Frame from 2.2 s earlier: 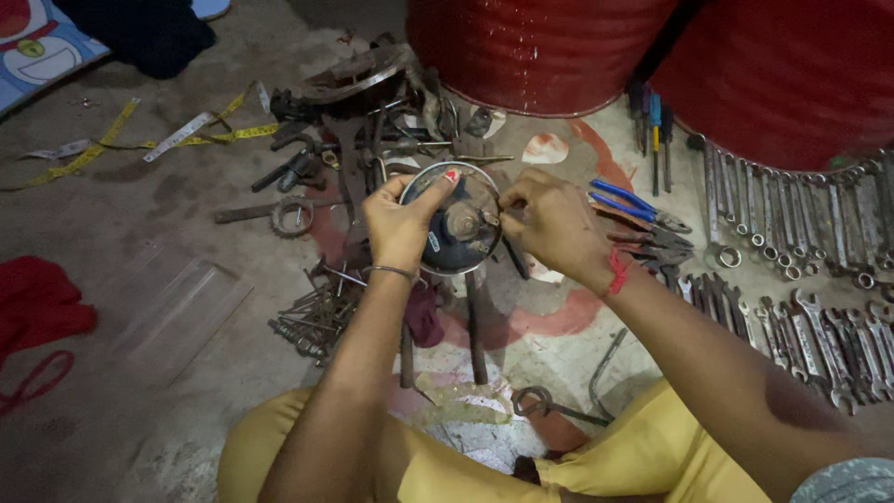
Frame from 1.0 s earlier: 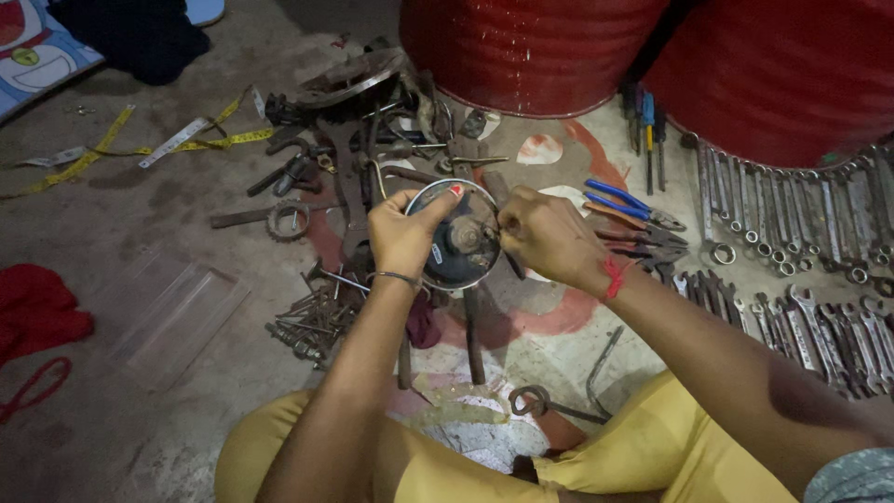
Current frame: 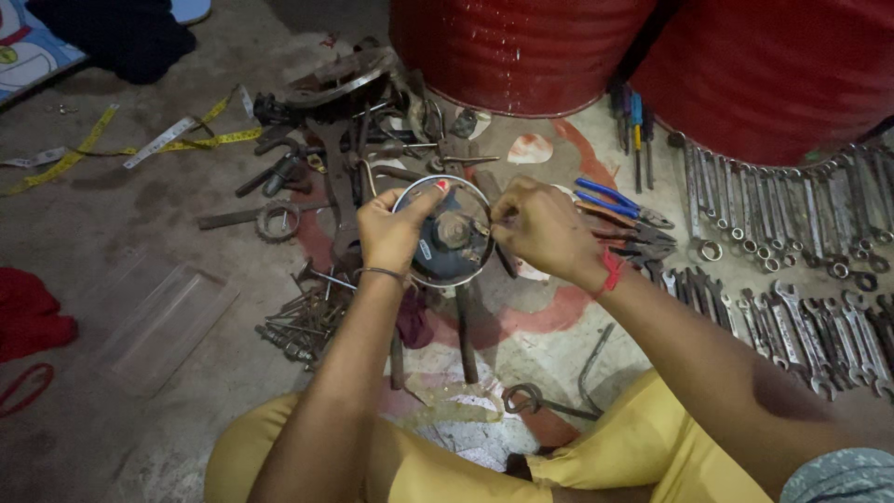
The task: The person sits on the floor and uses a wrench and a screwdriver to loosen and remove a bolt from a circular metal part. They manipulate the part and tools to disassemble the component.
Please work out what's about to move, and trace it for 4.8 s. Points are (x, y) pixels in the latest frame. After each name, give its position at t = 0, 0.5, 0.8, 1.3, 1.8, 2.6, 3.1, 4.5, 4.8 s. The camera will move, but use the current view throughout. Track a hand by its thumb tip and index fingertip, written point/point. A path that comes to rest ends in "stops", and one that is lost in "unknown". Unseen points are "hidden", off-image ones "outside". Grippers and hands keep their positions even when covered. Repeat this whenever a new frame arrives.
left hand: (439, 188)/(432, 197) (438, 191)/(431, 198) (439, 190)/(432, 198) (439, 192)/(431, 201) (439, 189)/(432, 197) (427, 184)/(434, 203) (432, 187)/(435, 208) (423, 184)/(431, 203) (420, 182)/(430, 199)

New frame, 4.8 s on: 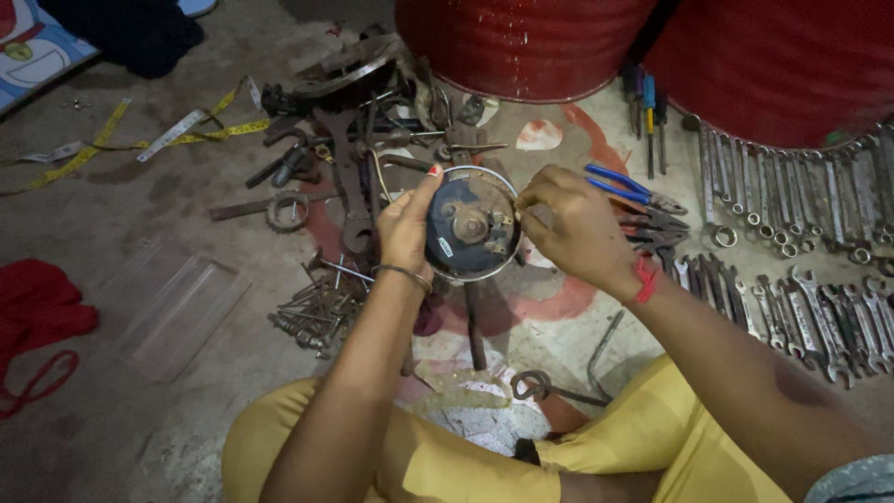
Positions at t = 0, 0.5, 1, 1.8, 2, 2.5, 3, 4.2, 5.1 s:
dark round metal horn housing: (469, 224) (469, 226) (467, 225) (469, 229) (467, 229) (468, 240) (471, 240) (544, 338) (549, 310)
left hand: (433, 172)/(442, 189) (432, 177)/(441, 189) (429, 173)/(436, 190) (431, 179)/(437, 198) (429, 179)/(435, 201) (433, 189)/(438, 207) (434, 191)/(437, 210) (522, 310)/(513, 309) (538, 353)/(511, 286)
right hand: (527, 220)/(523, 206) (525, 225)/(520, 208) (530, 220)/(522, 209) (540, 220)/(519, 210) (532, 223)/(520, 210) (533, 235)/(515, 220) (551, 217)/(543, 213) (589, 305)/(587, 299) (702, 293)/(697, 287)

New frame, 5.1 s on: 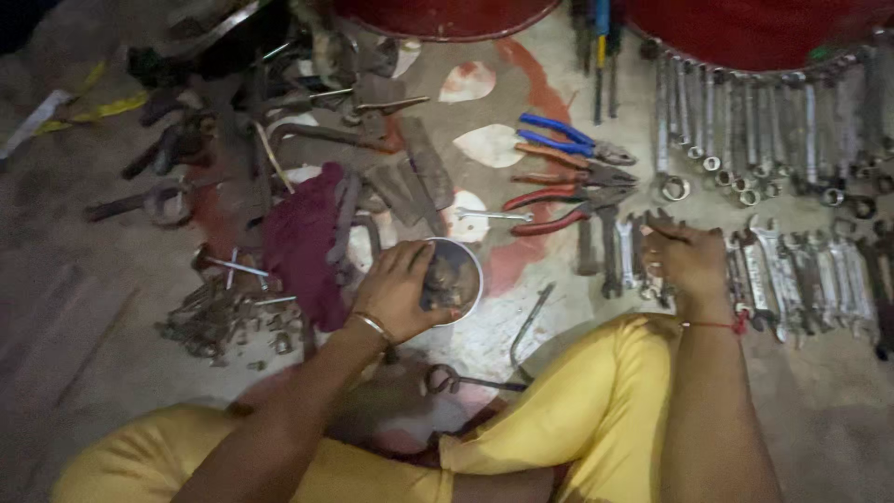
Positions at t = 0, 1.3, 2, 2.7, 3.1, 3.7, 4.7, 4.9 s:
dark round metal horn housing: (444, 279) (475, 287) (475, 287) (475, 287) (475, 287) (475, 287) (446, 281) (450, 289)
blue and yellow screwdriver: (601, 49) (601, 49) (601, 49) (648, 11) (611, 30) (639, 249) (593, 297) (592, 285)
left hand: (453, 319)/(424, 246) (532, 183)/(522, 174) (542, 72)/(529, 77) (571, 107)/(554, 99) (537, 95)/(532, 101) (481, 266)/(478, 244) (459, 272)/(432, 241) (460, 295)/(437, 231)
right hand: (650, 234)/(647, 227) (661, 174)/(667, 167) (719, 129)/(718, 124) (702, 134)/(697, 130) (678, 127)/(673, 120) (550, 270)/(545, 249) (579, 299)/(583, 292) (576, 286)/(580, 281)

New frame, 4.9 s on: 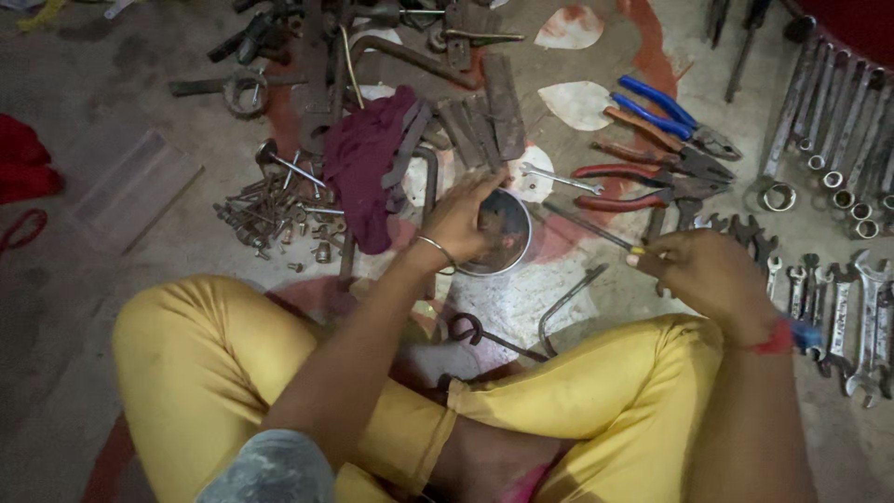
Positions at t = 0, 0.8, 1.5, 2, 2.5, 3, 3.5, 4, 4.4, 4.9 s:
dark round metal horn housing: (493, 231) (501, 241) (502, 239) (504, 228) (506, 227) (505, 223) (500, 221) (500, 215) stops
blue and yellow screwdriver: (650, 256) (647, 254) (652, 263) (660, 284) (665, 284) (656, 282) (673, 295) (659, 303) (661, 313) (643, 297)
left hand: (508, 243)/(500, 169) (504, 251)/(497, 167) (506, 278)/(516, 201) (520, 251)/(507, 193) (522, 244)/(507, 188) (520, 245)/(506, 189) (521, 236)/(502, 185) (519, 238)/(507, 185) (517, 237)/(508, 185) (515, 225)/(497, 178)
right hand: (640, 264)/(648, 262) (632, 260)/(643, 263) (625, 262)/(647, 272) (626, 282)/(648, 291) (620, 278)/(644, 289) (618, 276)/(634, 282) (578, 271)/(574, 263) (555, 275)/(559, 266) (546, 266)/(553, 262) (538, 266)/(539, 257)

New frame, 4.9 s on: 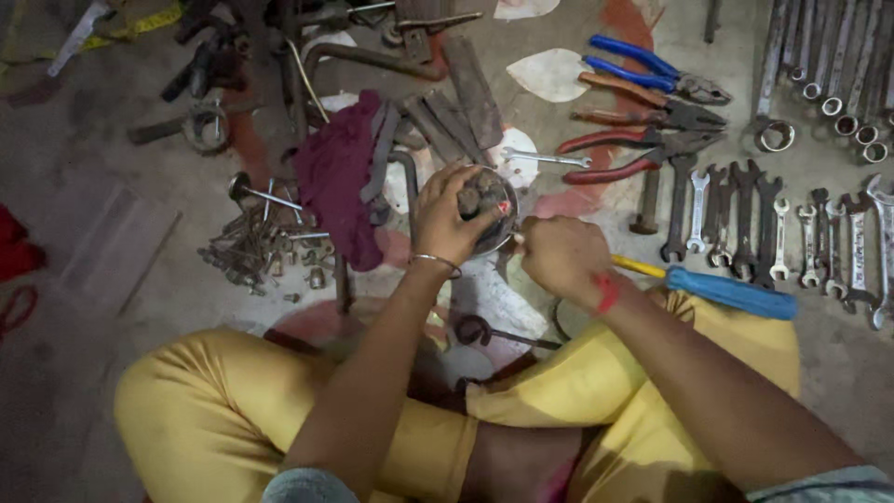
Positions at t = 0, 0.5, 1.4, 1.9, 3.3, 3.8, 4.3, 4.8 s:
dark round metal horn housing: (483, 204) (477, 201) (434, 180) (446, 185) (434, 164) (466, 180) (524, 180) (537, 176)
silver-rimmed round horn cover plate: hidden (498, 228) (466, 184) (471, 187) (483, 181) (478, 240) (459, 238) (459, 238)
blue and yellow screwdriver: (641, 268) (646, 255) (600, 226) (584, 247) stops
left hand: (501, 215)/(476, 169) (484, 184)/(469, 162) (402, 147)/(438, 145) (433, 149)/(443, 146) (394, 134)/(438, 121) (420, 159)/(472, 155) (464, 149)/(489, 152) (506, 186)/(506, 144)
right hand: (531, 253)/(531, 243) (537, 239)/(535, 224) (524, 208)/(540, 182) (527, 164)/(506, 191) (532, 188)/(522, 181) (537, 178)/(535, 170) (558, 190)/(552, 181) (548, 182)/(551, 164)

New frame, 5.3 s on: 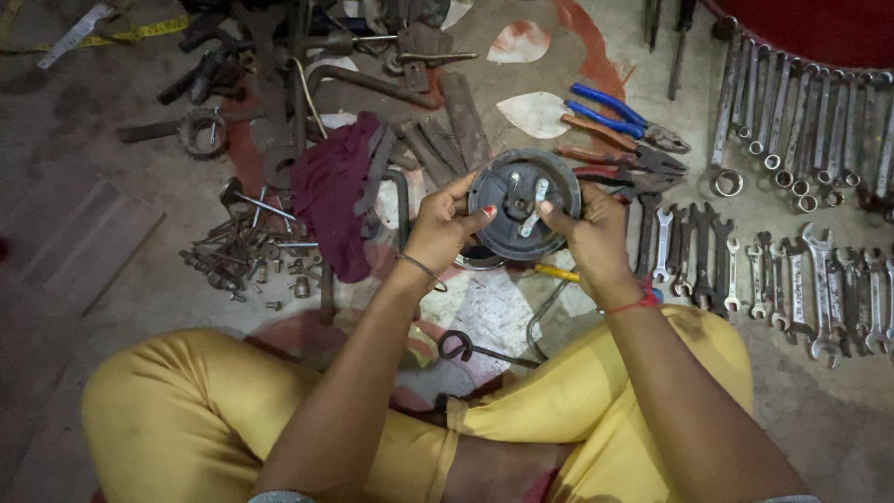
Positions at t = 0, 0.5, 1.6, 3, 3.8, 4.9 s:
dark round metal horn housing: (524, 205) (522, 201) (424, 209) (460, 248) (461, 247) (474, 250)
small silver wrench: (540, 187) (540, 187) (540, 187) hidden (493, 275) (503, 254)
left hand: (493, 213)/(493, 176) (488, 209)/(485, 167) (381, 162)/(416, 164) (431, 226)/(427, 216) (435, 229)/(434, 200) (487, 303)/(451, 202)
right hand: (540, 208)/(544, 197) (541, 206)/(550, 191) (628, 201)/(627, 184) (540, 221)/(534, 205) (527, 256)/(524, 258) (522, 255)/(525, 252)

